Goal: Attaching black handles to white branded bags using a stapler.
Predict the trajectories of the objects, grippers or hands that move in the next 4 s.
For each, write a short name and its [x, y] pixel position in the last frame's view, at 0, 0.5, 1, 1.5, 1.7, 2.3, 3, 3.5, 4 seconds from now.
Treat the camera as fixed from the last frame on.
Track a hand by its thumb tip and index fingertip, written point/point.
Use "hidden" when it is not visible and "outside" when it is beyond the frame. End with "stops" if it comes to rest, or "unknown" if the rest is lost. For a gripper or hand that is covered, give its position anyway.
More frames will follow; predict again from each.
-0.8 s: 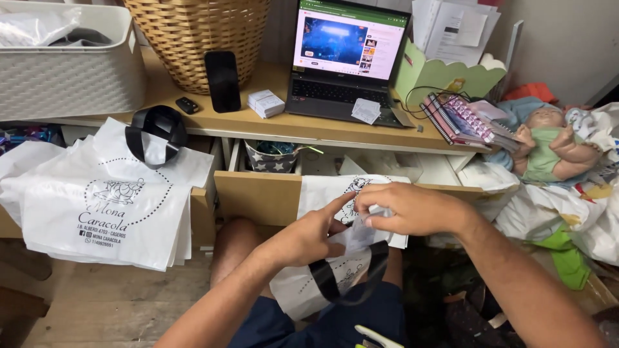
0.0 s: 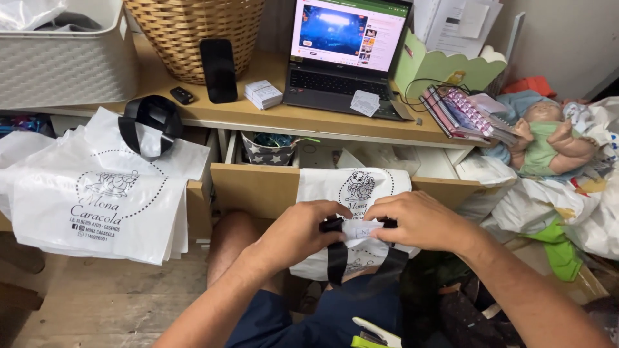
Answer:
white printed bag with black handles: [353, 256] [362, 247] [369, 250] [364, 245] [368, 244] [360, 237] [340, 237] [334, 238] [318, 250]
green and white stapler: [375, 336] [375, 336] [375, 336] [375, 336] [378, 335] [461, 271] [375, 215] [371, 216] [436, 206]
small white paper label: [360, 229] [363, 228] [370, 228] [371, 222] [373, 223] [362, 219] hidden hidden [346, 203]
left hand: [340, 235]/[349, 214] [335, 238]/[340, 194] [351, 225]/[351, 219] [349, 224]/[348, 214] [351, 222]/[349, 212] [341, 215]/[339, 212] [343, 216]/[346, 209] [343, 217]/[346, 210] [327, 209]/[322, 204]
right hand: [374, 233]/[362, 220] [367, 225]/[374, 228] [372, 224]/[380, 228] [467, 240]/[464, 244] [384, 337]/[388, 302] [454, 297]/[449, 253] [391, 235]/[383, 199] [389, 232]/[387, 203] [433, 237]/[429, 190]

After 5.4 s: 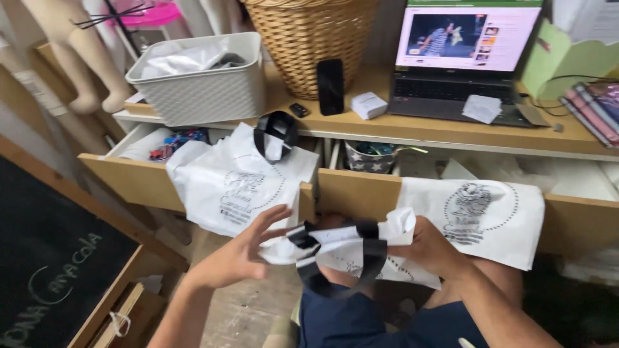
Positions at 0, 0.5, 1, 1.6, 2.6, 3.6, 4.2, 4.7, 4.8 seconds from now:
white printed bag with black handles: [353, 257] [272, 202] [265, 189] [259, 200] [256, 195] stops
white printed bag: [471, 217] [471, 217] [471, 217] [471, 217] [487, 219] [491, 217] [473, 234] [459, 228] [458, 225]
small white paper label: [336, 237] [285, 133] [272, 136] [265, 141] hidden hidden hidden hidden hidden
left hand: [274, 276]/[290, 210] [231, 165]/[230, 167] [253, 156]/[242, 154] [256, 170]/[250, 170] [425, 194]/[424, 189] [417, 184]/[412, 176] [410, 219]/[401, 212] [405, 192]/[402, 192] [404, 192]/[403, 194]
right hand: [376, 249]/[371, 236] [321, 164]/[326, 144] [303, 153]/[312, 140] [417, 188]/[422, 168] [526, 205]/[536, 203] [533, 201]/[543, 176] [513, 216]/[522, 200] [520, 194]/[514, 189] [526, 200]/[521, 190]

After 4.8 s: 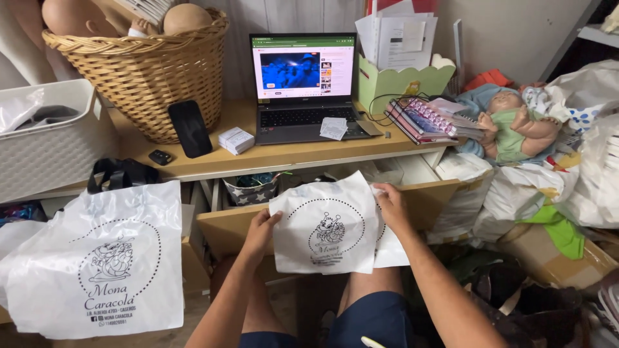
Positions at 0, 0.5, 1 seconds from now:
white printed bag: [325, 230] [328, 229] [309, 238]
white printed bag: [391, 246] [386, 244] [383, 228]
left hand: [282, 211]/[284, 213] [283, 207]/[284, 210] [268, 201]/[266, 194]
right hand: [379, 191]/[375, 184] [380, 199]/[387, 197] [383, 192]/[400, 189]

